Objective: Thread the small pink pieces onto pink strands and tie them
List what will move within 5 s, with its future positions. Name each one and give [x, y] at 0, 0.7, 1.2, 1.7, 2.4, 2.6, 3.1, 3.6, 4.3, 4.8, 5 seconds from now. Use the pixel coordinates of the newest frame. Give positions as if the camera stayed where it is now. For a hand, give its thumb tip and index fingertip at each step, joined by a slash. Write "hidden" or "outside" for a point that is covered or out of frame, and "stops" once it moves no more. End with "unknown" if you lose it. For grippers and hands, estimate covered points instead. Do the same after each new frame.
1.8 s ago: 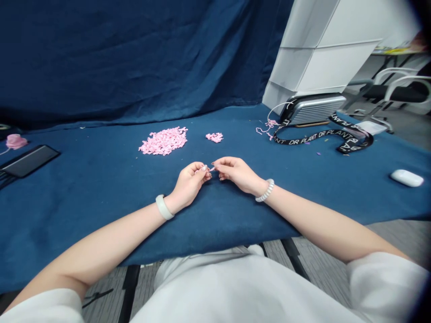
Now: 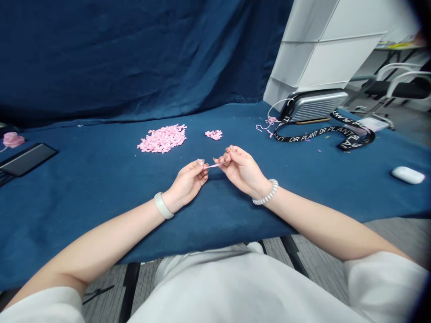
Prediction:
short pink strand: [213, 166] [213, 173] [214, 175] [215, 175] [215, 179] [216, 180] [213, 178] [213, 175] [211, 175] [209, 175] [206, 171]
left hand: [206, 166]/[204, 163] [209, 165]/[208, 163] [210, 169]/[211, 168] [211, 169]/[212, 168] [212, 174]/[213, 172] [214, 174]/[215, 172] [211, 173]/[215, 170] [211, 172]/[214, 166] [210, 170]/[211, 169] [205, 168]/[205, 170] [203, 167]/[203, 168]
right hand: [228, 150]/[223, 151] [212, 165]/[210, 168] [211, 167]/[208, 168] [213, 163]/[210, 161] [211, 174]/[204, 163] [211, 174]/[204, 165] [207, 170]/[206, 160] [208, 166]/[207, 159] [207, 169]/[208, 159] [208, 169]/[205, 162] [205, 168]/[206, 170]

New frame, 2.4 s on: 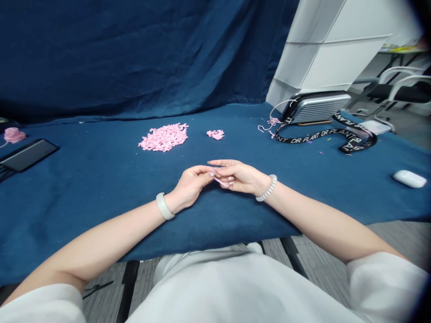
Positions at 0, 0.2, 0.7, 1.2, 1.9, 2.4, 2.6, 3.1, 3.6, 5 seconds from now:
short pink strand: [218, 179] [219, 180] [216, 178] [216, 175] [214, 175] [212, 175] [210, 170] [207, 167] [209, 166] [209, 170]
left hand: [216, 174]/[216, 172] [217, 174]/[219, 172] [215, 173]/[218, 170] [214, 172]/[217, 166] [214, 170]/[215, 169] [208, 168]/[208, 170] [207, 167]/[206, 167] [206, 165]/[206, 166] [208, 167]/[211, 160] [209, 166]/[208, 167]
right hand: [215, 174]/[207, 163] [214, 174]/[206, 165] [211, 170]/[209, 160] [212, 166]/[209, 158] [210, 169]/[210, 158] [211, 169]/[208, 162] [208, 168]/[209, 170] [210, 171]/[206, 172] [208, 168]/[207, 174] [208, 173]/[210, 180]

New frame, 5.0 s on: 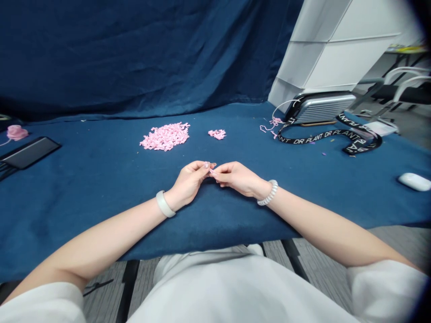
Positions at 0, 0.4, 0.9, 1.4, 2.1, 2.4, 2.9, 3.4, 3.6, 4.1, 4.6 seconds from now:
short pink strand: [211, 171] [209, 174] [208, 173] [207, 170] [214, 177] [216, 173] [222, 165] [219, 173] [219, 171] [217, 166] [216, 167]
left hand: [211, 167]/[210, 169] [210, 166]/[209, 168] [207, 163]/[205, 168] [210, 164]/[208, 167] [224, 184]/[218, 168] [222, 180]/[219, 169] [217, 174]/[219, 178] [217, 175]/[220, 181] [217, 174]/[220, 175] [217, 173]/[217, 168] [215, 164]/[213, 165]
right hand: [210, 175]/[212, 181] [210, 176]/[209, 178] [211, 180]/[211, 182] [209, 187]/[214, 188] [212, 176]/[226, 187] [213, 172]/[224, 183] [224, 149]/[231, 164] [214, 163]/[222, 176] [215, 162]/[222, 175] [216, 160]/[222, 173] [218, 158]/[223, 169]

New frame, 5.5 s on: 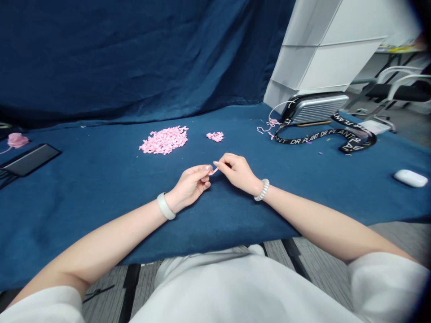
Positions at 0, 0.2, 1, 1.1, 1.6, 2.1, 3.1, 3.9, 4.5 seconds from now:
short pink strand: [213, 171] [215, 175] [219, 185] [220, 185] [218, 184] [217, 182] [217, 178] [213, 175] [213, 177]
left hand: [213, 169]/[212, 171] [216, 173]/[216, 175] [223, 186]/[219, 185] [222, 184]/[217, 184] [220, 180]/[213, 182] [219, 179]/[213, 180] [218, 177]/[212, 179] [213, 172]/[205, 175] [215, 175]/[207, 178]
right hand: [215, 162]/[221, 171] [214, 165]/[219, 172] [211, 172]/[215, 175] [213, 168]/[217, 179] [215, 179]/[219, 185] [213, 175]/[217, 185] [215, 171]/[219, 180] [216, 178]/[217, 179] [217, 177]/[216, 178]

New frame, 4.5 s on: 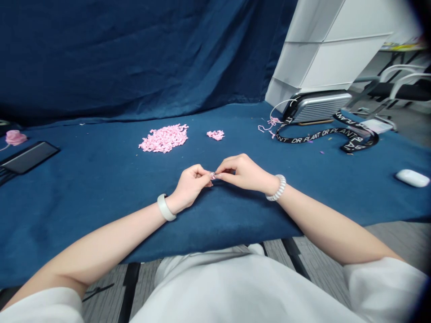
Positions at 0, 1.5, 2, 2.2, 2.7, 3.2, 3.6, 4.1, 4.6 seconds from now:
short pink strand: [213, 177] [216, 180] [216, 175] [215, 173] [215, 167] [215, 163] stops
left hand: [216, 175]/[208, 178] [219, 177]/[216, 181] [207, 167]/[209, 165] [206, 166]/[208, 164] [205, 163]/[207, 163] [215, 166]/[212, 163] stops
right hand: [217, 176]/[216, 178] [220, 180]/[219, 180] [219, 177]/[213, 172] [218, 176]/[214, 174] [219, 167]/[215, 167] [215, 161]/[213, 165] stops

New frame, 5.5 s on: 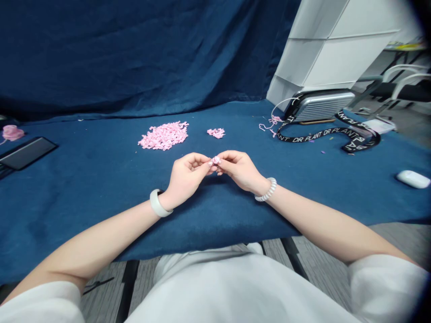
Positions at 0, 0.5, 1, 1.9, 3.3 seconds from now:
right hand: [216, 162]/[211, 162] [217, 160]/[215, 162] [215, 165]/[213, 160] [216, 163]/[211, 161] [215, 163]/[216, 170]

